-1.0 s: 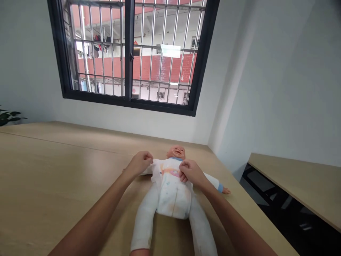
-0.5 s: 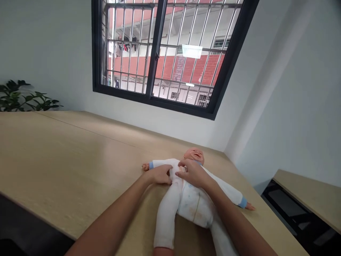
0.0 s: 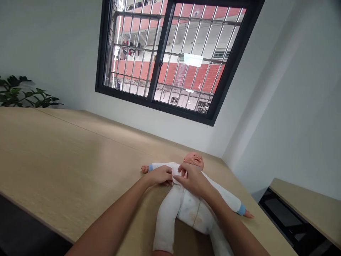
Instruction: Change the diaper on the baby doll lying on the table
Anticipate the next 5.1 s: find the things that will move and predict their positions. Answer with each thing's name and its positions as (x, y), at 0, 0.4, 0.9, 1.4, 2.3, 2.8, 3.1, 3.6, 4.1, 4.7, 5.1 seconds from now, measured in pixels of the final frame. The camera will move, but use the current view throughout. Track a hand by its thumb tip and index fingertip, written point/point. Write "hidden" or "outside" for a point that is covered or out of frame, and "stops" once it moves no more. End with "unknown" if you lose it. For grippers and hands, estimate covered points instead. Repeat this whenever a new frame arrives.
white patterned diaper: (195, 206) (194, 209) (201, 208) (210, 209) (213, 210) (213, 211) (212, 211) (212, 210) (212, 210) stops
baby doll in white outfit: (192, 189) (192, 189) (195, 192) (200, 192) (202, 193) (202, 194) stops
right hand: (177, 177)/(179, 175) (176, 183)/(171, 181) (183, 179)/(187, 183) (187, 176)/(192, 179) (190, 178)/(195, 181) (189, 179)/(194, 181) (189, 179)/(193, 182) (189, 179)/(194, 182) (189, 180)/(193, 183) (188, 182)/(191, 184) (187, 186)/(190, 185)

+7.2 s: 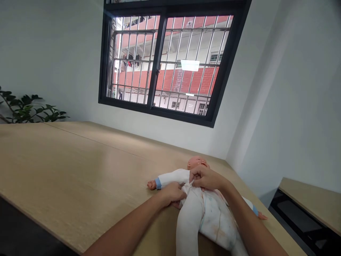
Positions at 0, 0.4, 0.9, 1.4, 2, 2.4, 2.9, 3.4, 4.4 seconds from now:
white patterned diaper: (216, 214) (215, 214) (212, 216) (210, 216) (210, 215) (206, 215) (211, 216) (211, 217) (210, 218)
right hand: (196, 185)/(192, 185) (197, 185)/(193, 186) (192, 191)/(185, 188) (192, 185)/(185, 187) (195, 186)/(187, 190) (191, 194)/(189, 191) (202, 189)/(200, 188) (202, 194)/(201, 189) (217, 196)/(225, 204)

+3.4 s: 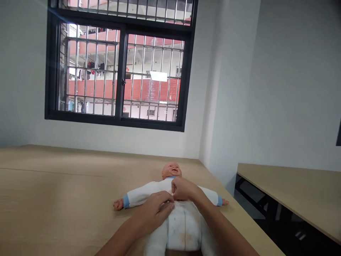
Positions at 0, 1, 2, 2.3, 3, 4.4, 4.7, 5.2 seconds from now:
left hand: (173, 205)/(176, 206) (176, 221)/(180, 209) (173, 223)/(164, 222) (172, 221)/(164, 219) unknown
right hand: (176, 200)/(175, 195) (188, 197)/(197, 202) (185, 200)/(196, 203) (186, 200)/(196, 203) (186, 193)/(194, 202) (188, 219)/(194, 212) (195, 187)/(202, 194) (197, 191)/(202, 196)

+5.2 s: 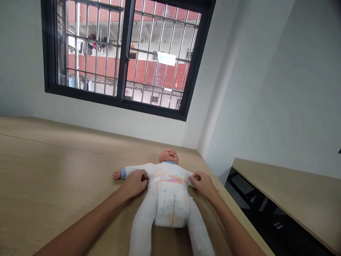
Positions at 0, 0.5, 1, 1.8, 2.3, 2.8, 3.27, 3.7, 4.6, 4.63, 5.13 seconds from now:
white patterned diaper: (172, 201) (168, 192) stops
left hand: (144, 181)/(146, 180) (142, 178)/(146, 176) (144, 178)/(147, 177) (153, 185)/(160, 175) (155, 179)/(159, 181) (155, 179)/(157, 182) (156, 181)/(155, 186) (150, 177)/(156, 178) (165, 173)/(160, 179) (164, 173)/(160, 178) (151, 169)/(149, 174)
right hand: (191, 177)/(195, 182) (184, 181)/(185, 186) (185, 194)/(185, 193) (183, 191)/(186, 193) (185, 193)/(185, 189) (183, 190)/(186, 189) (179, 191)/(187, 192) (183, 184)/(183, 184) (179, 177)/(184, 186) (179, 177)/(184, 186) (182, 177)/(186, 184)

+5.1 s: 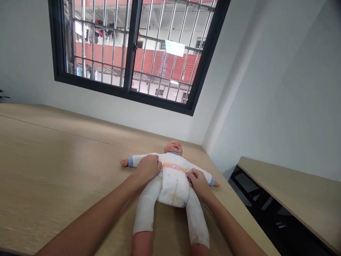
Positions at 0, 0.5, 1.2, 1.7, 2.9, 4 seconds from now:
white patterned diaper: (174, 185) (175, 185) (175, 192) (169, 237) outside hidden
baby doll in white outfit: (174, 173) (174, 173) (174, 173) (176, 183) (173, 186) (173, 186)
left hand: (157, 162)/(155, 166) (160, 162)/(160, 162) (166, 165)/(164, 168) (169, 183)/(163, 173) outside unknown
right hand: (188, 172)/(191, 179) (196, 173)/(198, 174) (183, 196)/(181, 188) outside unknown

